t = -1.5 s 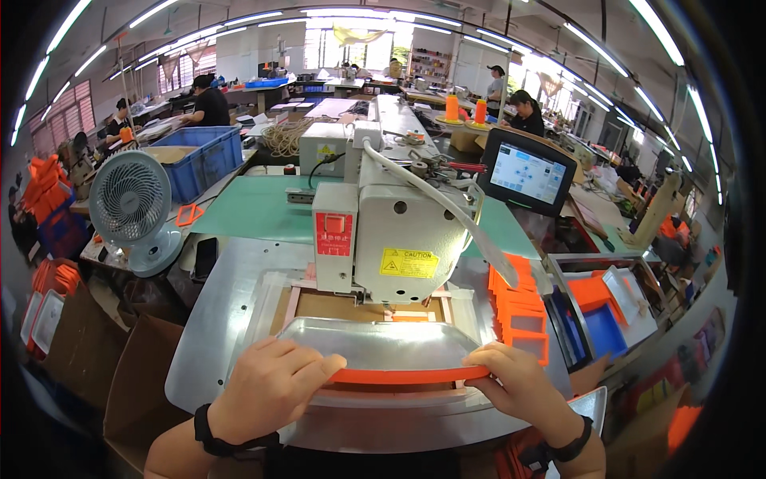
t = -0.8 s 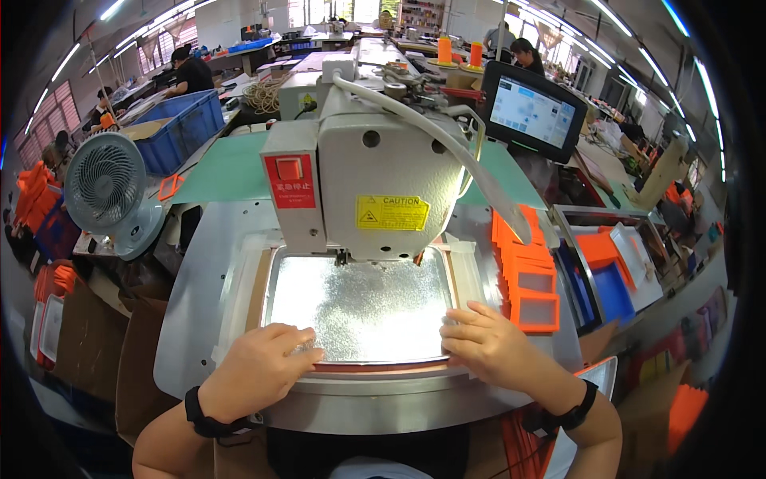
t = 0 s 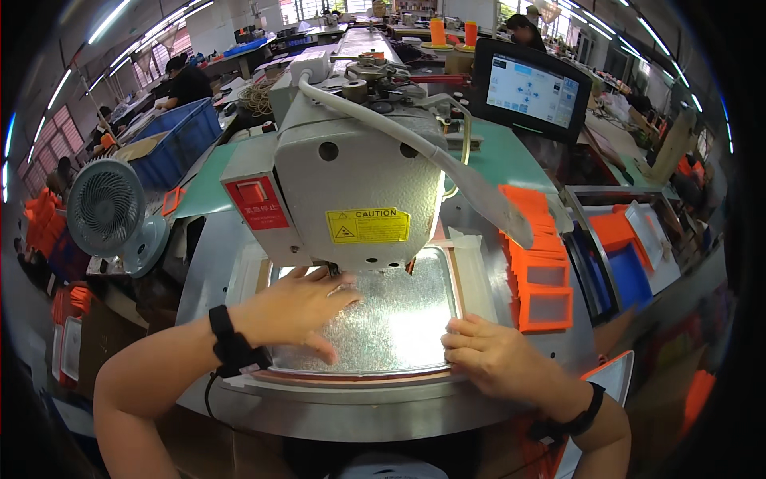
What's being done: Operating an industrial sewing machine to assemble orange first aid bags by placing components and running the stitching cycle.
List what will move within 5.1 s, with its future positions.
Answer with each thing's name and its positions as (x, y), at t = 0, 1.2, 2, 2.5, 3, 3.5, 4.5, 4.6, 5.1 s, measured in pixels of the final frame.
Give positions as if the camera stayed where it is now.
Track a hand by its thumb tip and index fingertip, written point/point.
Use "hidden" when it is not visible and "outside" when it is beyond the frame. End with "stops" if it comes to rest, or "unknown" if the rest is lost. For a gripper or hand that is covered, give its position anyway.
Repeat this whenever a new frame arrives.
orange bag shell with silver lining: (363, 314) (387, 312) (371, 312) (363, 317) (360, 316) (358, 319) (333, 294) (335, 292) (351, 297)
left hand: (332, 355)/(354, 298) (339, 378)/(351, 314) (353, 384)/(378, 320) (364, 389)/(388, 327) (365, 389)/(389, 326) (365, 387)/(390, 326) (331, 358)/(357, 302) (330, 348)/(353, 294) (334, 323)/(347, 283)
right hand: (461, 366)/(456, 359) (453, 292)/(452, 292) (458, 347)/(450, 282) (463, 353)/(451, 275) (464, 350)/(452, 277) (464, 356)/(451, 280) (429, 330)/(427, 277) (423, 321)/(415, 268) (432, 294)/(427, 251)

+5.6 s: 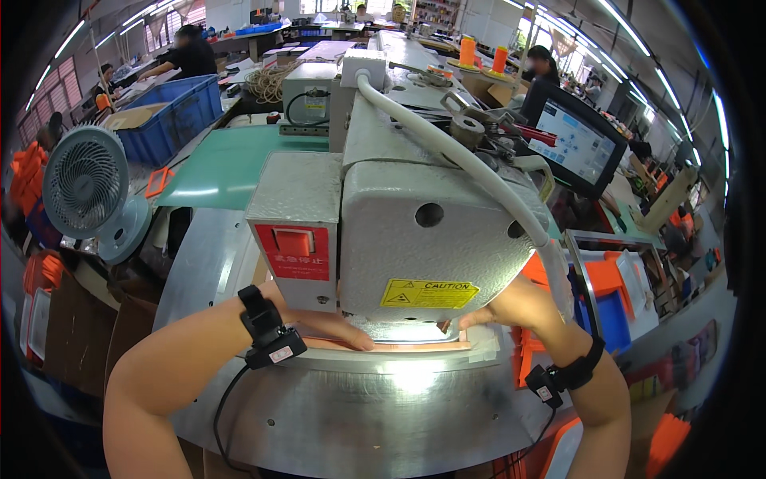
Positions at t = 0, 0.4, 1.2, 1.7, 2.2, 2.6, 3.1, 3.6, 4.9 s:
orange bag shell with silver lining: (381, 328) (379, 317) (352, 336) (288, 344) (141, 354) (185, 300) (178, 278) (233, 285) (135, 415)
left hand: (371, 352)/(370, 306) (367, 347)/(371, 293) (252, 325)/(249, 276) (295, 470)/(250, 379) (137, 406)/(141, 380) (169, 374)/(158, 336) (150, 361)/(163, 328) (194, 351)/(210, 320) (132, 432)/(114, 432)
right hand: (461, 333)/(456, 285) (455, 323)/(445, 270) (445, 354)/(451, 340) (388, 354)/(387, 341) (370, 383)/(358, 366) (448, 298)/(452, 307) (386, 392)/(378, 385) (449, 305)/(452, 311) (446, 369)/(429, 352)

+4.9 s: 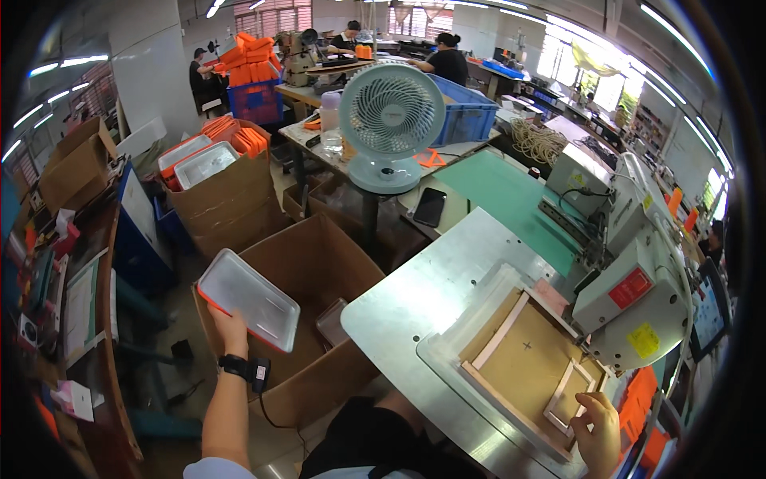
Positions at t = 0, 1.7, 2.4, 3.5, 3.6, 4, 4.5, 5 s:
orange-framed clear pocket: hidden (612, 455) (558, 398) stops
left hand: (231, 307)/(210, 292) (498, 377)/(529, 352) (517, 395)/(554, 369) (530, 408)/(559, 381) (530, 408)/(559, 383) (526, 411)/(553, 410) (529, 422)/(553, 421) (521, 416)/(544, 412)
right hand: (576, 417)/(576, 399) (623, 453)/(628, 448) (568, 400)/(574, 392) (579, 401)/(578, 388) (575, 405)/(576, 393) (561, 422)/(577, 388) (553, 430)/(575, 398) (557, 418)/(572, 391)

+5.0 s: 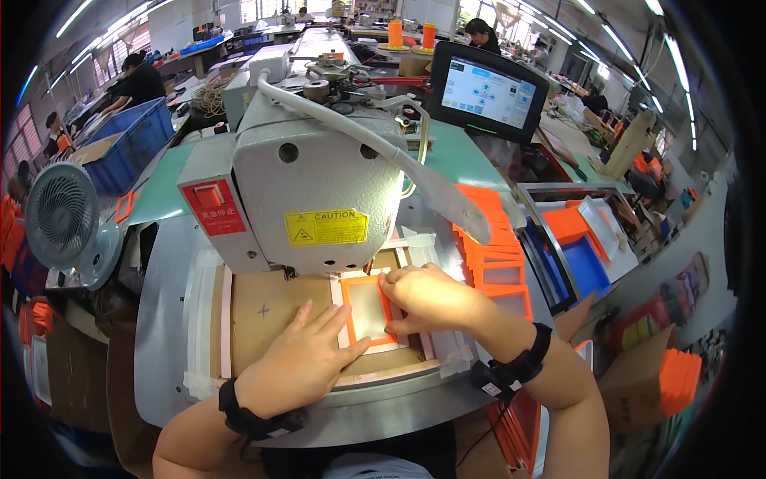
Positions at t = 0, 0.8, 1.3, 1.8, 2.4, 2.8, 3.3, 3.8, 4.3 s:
orange bag shell with silver lining: (563, 395) (564, 409) (564, 398) (627, 361) (365, 419) (309, 339) (313, 321) (319, 321) (335, 318)
orange-framed clear pocket: (367, 310) (369, 306) (362, 305) (364, 292) (364, 292) (364, 292) hidden hidden hidden
left hand: (340, 366)/(365, 341) (332, 354)/(364, 337) (322, 335)/(344, 320) (333, 340)/(352, 326) (274, 447)/(287, 423) (228, 369)/(235, 358) (262, 378)/(269, 364) (265, 386)/(273, 368) (312, 375)/(330, 349)
right hand: (396, 325)/(389, 287) (552, 444)/(563, 440) (523, 460)/(530, 454) (640, 420)/(634, 418) (457, 441)/(469, 428) (428, 355)/(427, 335) (421, 351)/(408, 340) (417, 362)/(411, 350) (418, 335)/(407, 331)

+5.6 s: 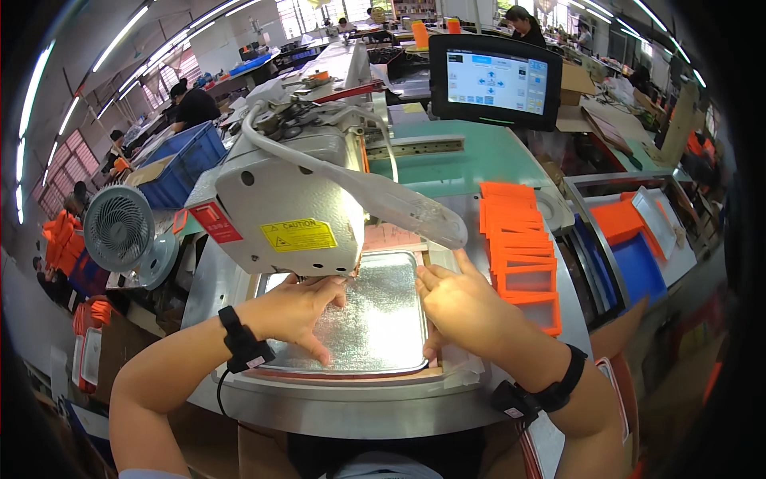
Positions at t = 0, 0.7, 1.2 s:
left hand: (326, 365)/(339, 302) (340, 380)/(348, 304) (345, 382)/(351, 305)
right hand: (431, 349)/(429, 295) (440, 355)/(429, 279) (442, 357)/(431, 284)

